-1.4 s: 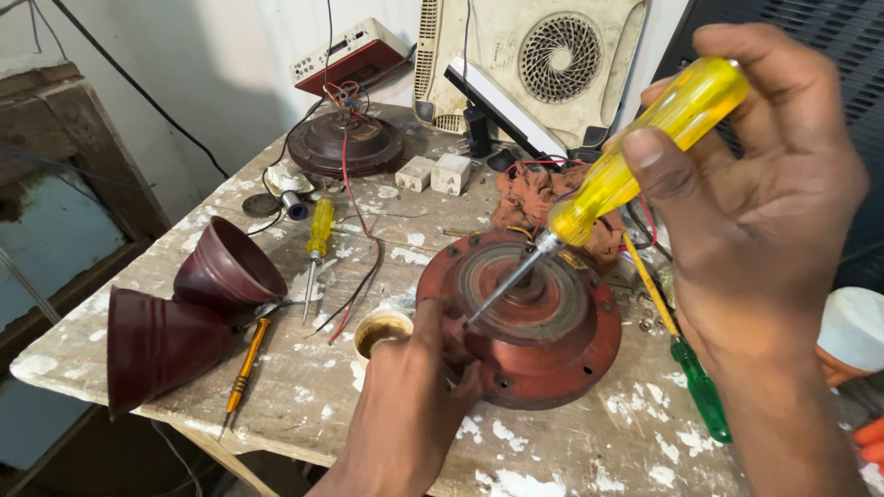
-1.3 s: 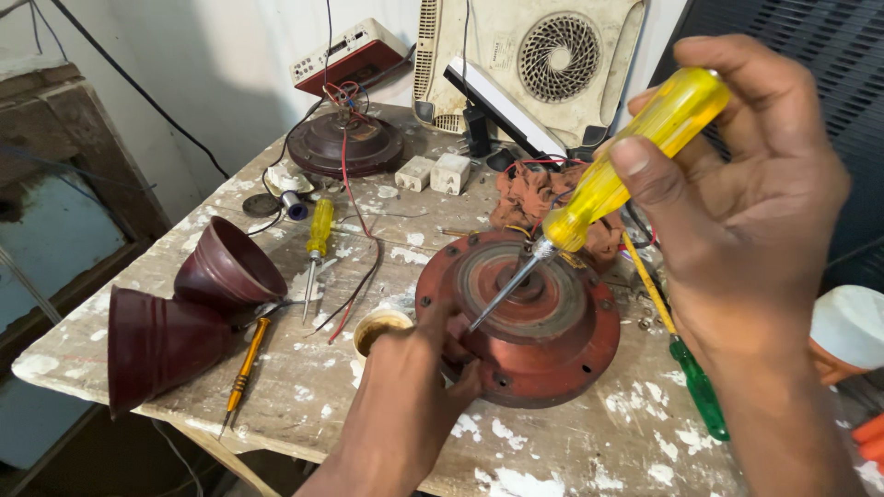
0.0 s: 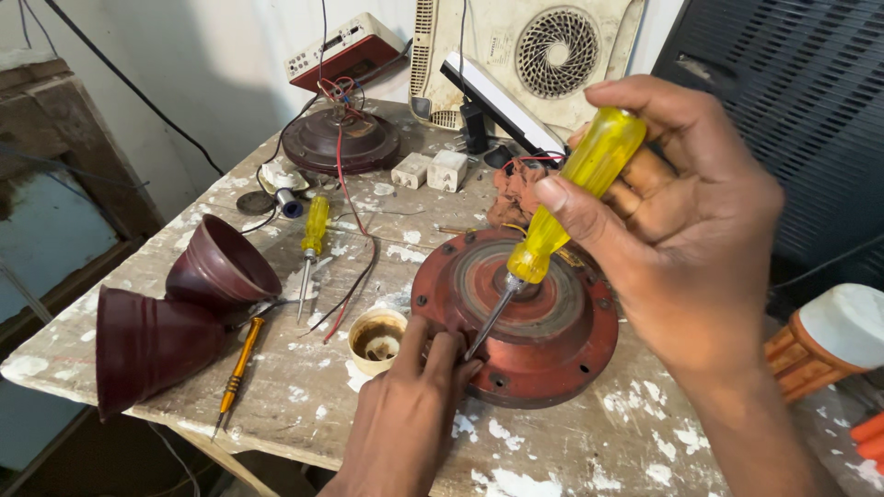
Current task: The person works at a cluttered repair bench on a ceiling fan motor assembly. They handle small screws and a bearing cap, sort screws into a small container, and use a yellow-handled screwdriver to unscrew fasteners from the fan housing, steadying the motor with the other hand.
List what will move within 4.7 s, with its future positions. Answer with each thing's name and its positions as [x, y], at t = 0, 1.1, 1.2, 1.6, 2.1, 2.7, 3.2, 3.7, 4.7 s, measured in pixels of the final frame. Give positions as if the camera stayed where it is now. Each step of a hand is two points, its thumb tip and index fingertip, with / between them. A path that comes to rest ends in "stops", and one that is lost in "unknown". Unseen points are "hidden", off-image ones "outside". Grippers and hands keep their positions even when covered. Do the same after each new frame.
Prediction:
large yellow-handled screwdriver: [558, 224] [536, 222] [535, 220] [523, 223] [503, 222] [503, 219] [497, 239] stops
small dark screw: hidden hidden hidden [462, 366] [462, 365] [463, 365] [488, 383] [447, 404] hidden
left hand: [474, 367]/[454, 350] [474, 373]/[456, 352] [475, 378]/[457, 351] [457, 387]/[456, 361] [452, 386]/[460, 363] [450, 385]/[458, 364] [450, 381]/[460, 366] [456, 447]/[437, 404] [425, 437]/[430, 419]
right hand: [555, 183]/[602, 95] [530, 186]/[568, 94] [531, 184]/[562, 90] [528, 191]/[540, 76] [509, 197]/[518, 81] [513, 187]/[522, 76] [503, 211]/[482, 115] [516, 206]/[501, 110] [514, 198]/[498, 106]

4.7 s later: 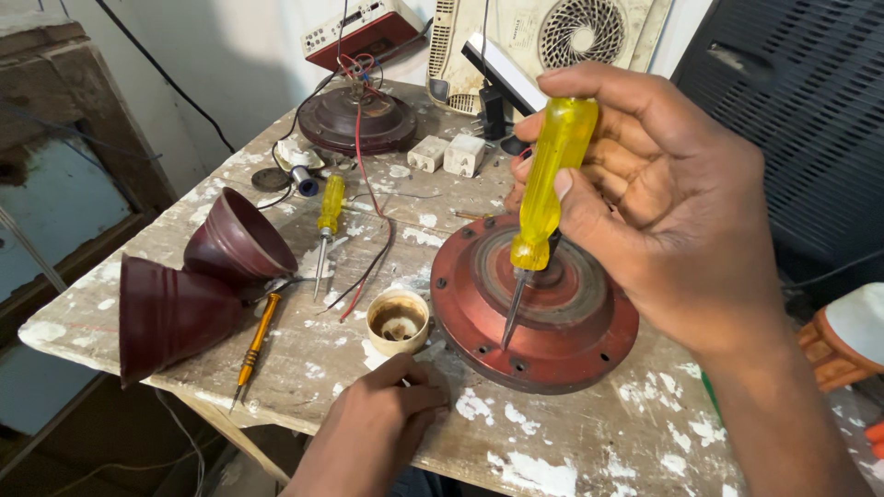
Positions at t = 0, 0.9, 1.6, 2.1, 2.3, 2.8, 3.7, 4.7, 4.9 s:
large yellow-handled screwdriver: [539, 214] [541, 216] [542, 220] [537, 221] [533, 220] [532, 216] [485, 155] stops
left hand: [439, 419]/[444, 401] [429, 380]/[438, 358] [438, 365]/[441, 352] [391, 324]/[394, 296] [381, 283]/[379, 266] [388, 318]/[391, 298] [423, 292]/[440, 271] stops
right hand: [558, 178]/[549, 80] [561, 182]/[558, 86] [568, 183]/[562, 91] [559, 187]/[550, 86] [557, 185]/[547, 82] [558, 173]/[547, 80] [507, 119]/[520, 22] [508, 118]/[516, 30] [507, 118]/[513, 32]

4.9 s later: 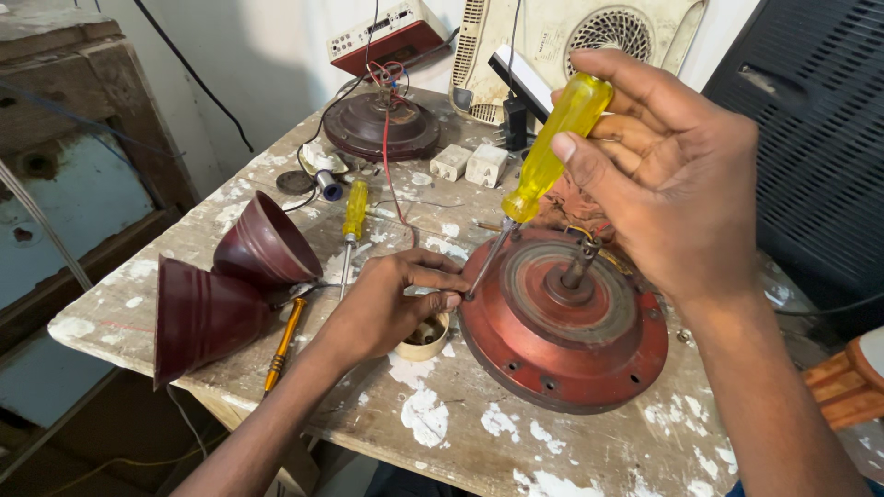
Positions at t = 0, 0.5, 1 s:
large yellow-handled screwdriver: [537, 175] [519, 172] [521, 162]
right hand: [562, 142]/[576, 58] [508, 152]/[530, 56] [516, 127]/[522, 48]

